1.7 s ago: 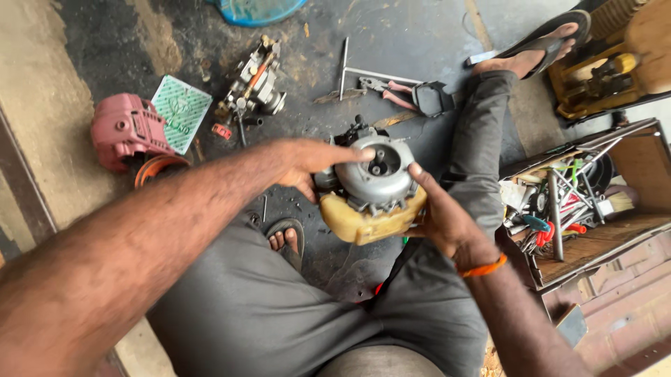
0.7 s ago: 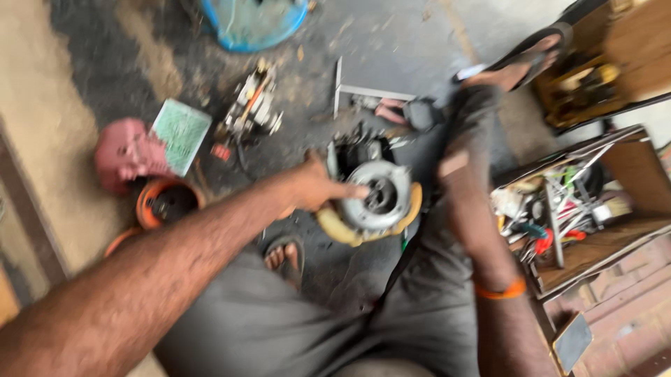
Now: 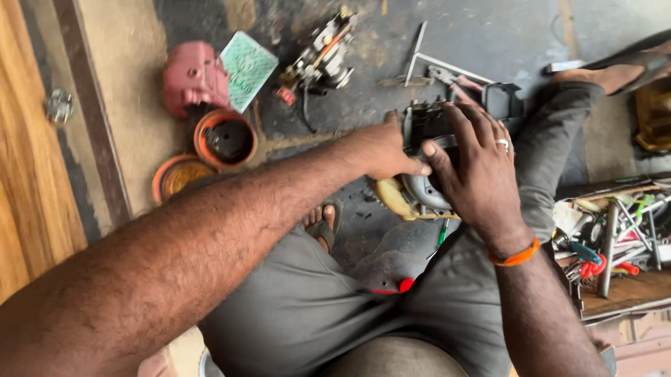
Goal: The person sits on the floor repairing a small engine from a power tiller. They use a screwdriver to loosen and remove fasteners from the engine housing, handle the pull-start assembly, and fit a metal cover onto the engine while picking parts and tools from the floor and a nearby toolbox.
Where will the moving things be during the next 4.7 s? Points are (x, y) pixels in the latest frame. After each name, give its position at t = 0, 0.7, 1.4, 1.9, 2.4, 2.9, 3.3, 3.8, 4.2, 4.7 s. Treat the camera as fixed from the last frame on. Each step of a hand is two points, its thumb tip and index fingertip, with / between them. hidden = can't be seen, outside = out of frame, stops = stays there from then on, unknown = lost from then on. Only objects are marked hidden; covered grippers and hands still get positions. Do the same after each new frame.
small engine with silver cover and yellow fuel tank: (428, 165) (386, 163) (389, 158) (442, 170) (453, 170) (458, 162) (447, 167) (440, 169) (439, 170) (453, 153)
left hand: (425, 175)/(392, 122) (380, 178)/(362, 155) (380, 62)/(349, 39) (432, 173)/(394, 113) (446, 189)/(400, 108) (303, 102)/(308, 105) (290, 184)/(303, 189) (323, 213)/(325, 205) (340, 224)/(343, 208) (374, 228)/(382, 211)
right hand: (427, 145)/(456, 100) (386, 174)/(405, 133) (394, 173)/(439, 134) (469, 181)/(476, 145) (476, 186)/(487, 145) (497, 178)/(500, 142) (482, 186)/(489, 145) (476, 186)/(483, 141) (473, 185)/(483, 139) (484, 189)/(489, 143)

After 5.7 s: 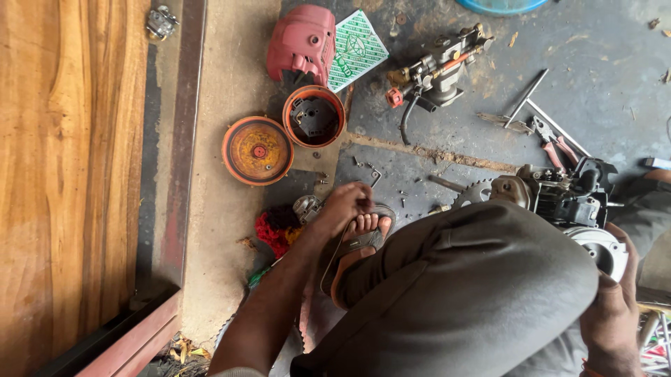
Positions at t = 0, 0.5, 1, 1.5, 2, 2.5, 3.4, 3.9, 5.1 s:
small engine with silver cover and yellow fuel tank: (566, 218) (568, 222) (544, 244) (542, 250) (569, 264) (576, 261) (561, 258) (567, 251) (574, 242)
small metal screw: hidden hidden hidden hidden hidden (609, 249) (602, 260) (653, 272) hidden
left hand: (365, 191)/(372, 191) (354, 170)/(360, 165) (647, 100)/(619, 113) (651, 212)/(658, 216) (587, 248)/(594, 246) (589, 252)/(588, 236) (591, 263)/(613, 227) (565, 277)/(586, 241) (567, 271)/(616, 237)
right hand: (608, 266)/(609, 229) (591, 268)/(606, 223) (580, 268)/(601, 228) (576, 268)/(595, 227) (585, 276)/(632, 245) (592, 275)/(634, 256) (611, 277)/(622, 263) (648, 280)/(654, 272) (633, 267)/(640, 249)

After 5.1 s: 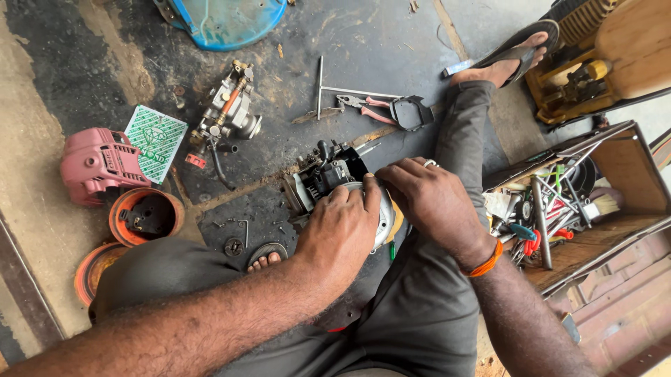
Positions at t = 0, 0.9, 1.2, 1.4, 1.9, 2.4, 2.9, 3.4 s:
small engine with silver cover and yellow fuel tank: (344, 197) (349, 189) (347, 185) (345, 186) (344, 180) (348, 185) (349, 180) (347, 172)
left hand: (358, 221)/(364, 175) (384, 226)/(369, 174) (378, 221)/(371, 173) (380, 226)/(370, 176) (382, 240)/(372, 177) (378, 227)/(372, 175) (394, 216)/(376, 174) (400, 229)/(381, 170)
right hand: (387, 190)/(381, 174) (390, 174)/(384, 170) (386, 169)/(388, 167) (385, 169)/(396, 165) (383, 161)/(397, 160) (385, 165)/(392, 161) (396, 166)/(396, 151) (401, 142)/(408, 145)

